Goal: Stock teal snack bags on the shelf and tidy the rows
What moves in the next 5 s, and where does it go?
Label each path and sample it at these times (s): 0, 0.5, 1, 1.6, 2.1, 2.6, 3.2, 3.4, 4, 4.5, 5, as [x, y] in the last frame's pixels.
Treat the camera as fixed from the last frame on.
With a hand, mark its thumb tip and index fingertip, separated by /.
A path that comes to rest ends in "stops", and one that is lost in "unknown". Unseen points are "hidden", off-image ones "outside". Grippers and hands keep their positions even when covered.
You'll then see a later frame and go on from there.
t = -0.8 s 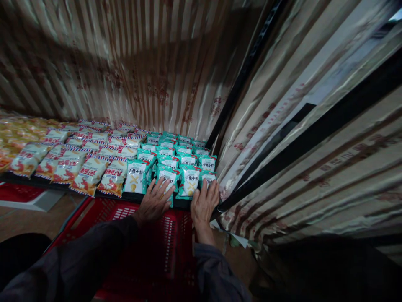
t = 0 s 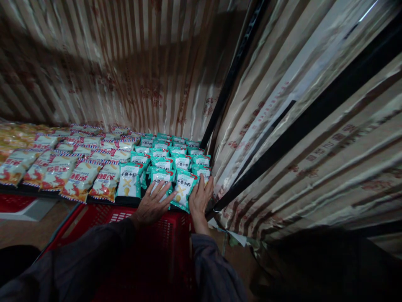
teal and white snack bag: [183, 190] [183, 189] [183, 188] [182, 183] [181, 182] [182, 182] [183, 181] [183, 181] [183, 180] [183, 181] hidden
left hand: [169, 203]/[175, 194] [180, 209]/[186, 198] [180, 204]/[185, 195] [178, 201]/[184, 192] [177, 201]/[182, 189] [179, 202]/[183, 190] [176, 201]/[181, 189] [170, 203]/[174, 191] [163, 197]/[167, 185] [166, 197]/[171, 185] [168, 196]/[172, 183]
right hand: [198, 184]/[202, 174] [197, 185]/[203, 174] [190, 195]/[194, 185] [185, 193]/[187, 180] [183, 193]/[186, 180] [193, 191]/[199, 181] [183, 193]/[187, 179] [183, 193]/[185, 179] [177, 192]/[182, 179] [175, 189]/[180, 175] unknown

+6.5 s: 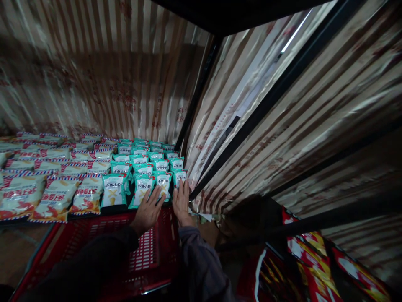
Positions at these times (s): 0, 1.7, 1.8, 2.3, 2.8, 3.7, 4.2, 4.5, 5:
right hand: [176, 190]/[181, 180] [118, 195]/[125, 179] [119, 195]/[126, 180] [139, 202]/[145, 188] [143, 197]/[147, 183] stops

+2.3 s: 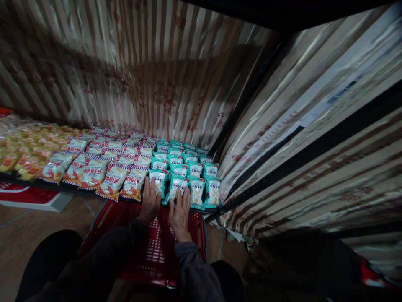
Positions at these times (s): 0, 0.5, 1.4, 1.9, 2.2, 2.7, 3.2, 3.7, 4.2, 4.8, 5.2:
right hand: [173, 201]/[179, 188] [177, 197]/[182, 185] [176, 195]/[182, 183] [176, 195]/[182, 184] [175, 195]/[182, 184] [175, 195]/[182, 184] [190, 198]/[199, 189] [194, 199]/[205, 190] [194, 196]/[200, 186] [209, 197]/[217, 187] [211, 196]/[217, 186]

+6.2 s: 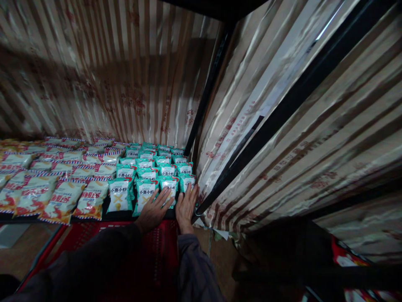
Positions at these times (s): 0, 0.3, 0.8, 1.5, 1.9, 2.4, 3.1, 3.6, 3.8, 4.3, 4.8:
left hand: [168, 208]/[174, 199] [167, 209]/[175, 199] [167, 209]/[175, 198] [159, 213]/[165, 200] [154, 214]/[159, 201] [152, 215]/[157, 201] [121, 216]/[120, 200] [120, 210]/[119, 193] [119, 210]/[119, 194] [79, 217]/[75, 200] [64, 211]/[56, 194]
right hand: [182, 194]/[190, 184] [181, 196]/[188, 185] [179, 197]/[187, 186] [178, 199]/[185, 187] [176, 199]/[182, 187] [162, 206]/[167, 192] [117, 216]/[121, 198] [115, 210]/[121, 193] [114, 211]/[120, 193] [88, 224]/[89, 205] [76, 214]/[75, 198]

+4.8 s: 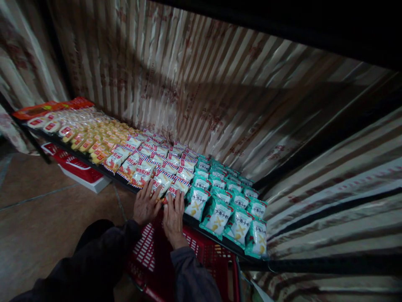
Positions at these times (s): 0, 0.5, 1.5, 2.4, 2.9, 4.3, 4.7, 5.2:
left hand: [160, 200]/[162, 185] [162, 193]/[163, 180] [162, 196]/[165, 183] [163, 194]/[166, 182] [165, 194]/[166, 181] [140, 182]/[143, 169] stops
right hand: [166, 206]/[169, 193] [169, 205]/[171, 192] [171, 201]/[170, 192] [169, 198]/[173, 187] [176, 198]/[178, 184] [148, 192]/[153, 180] [150, 187]/[157, 176] [155, 184]/[163, 174]

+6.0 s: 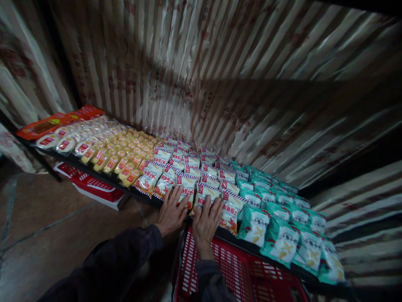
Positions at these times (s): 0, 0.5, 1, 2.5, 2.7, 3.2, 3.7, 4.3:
left hand: [185, 208]/[190, 195] [182, 209]/[186, 194] [181, 206]/[188, 194] [202, 222]/[212, 210] [203, 221]/[212, 209] [206, 222]/[213, 207] [208, 225]/[213, 208] [192, 209]/[195, 194]
right hand: [198, 207]/[208, 197] [195, 211]/[206, 201] [197, 206]/[208, 197] [222, 217]/[231, 206] [223, 217]/[231, 206] [223, 217]/[232, 205] [223, 217]/[234, 208] [202, 216]/[209, 204]

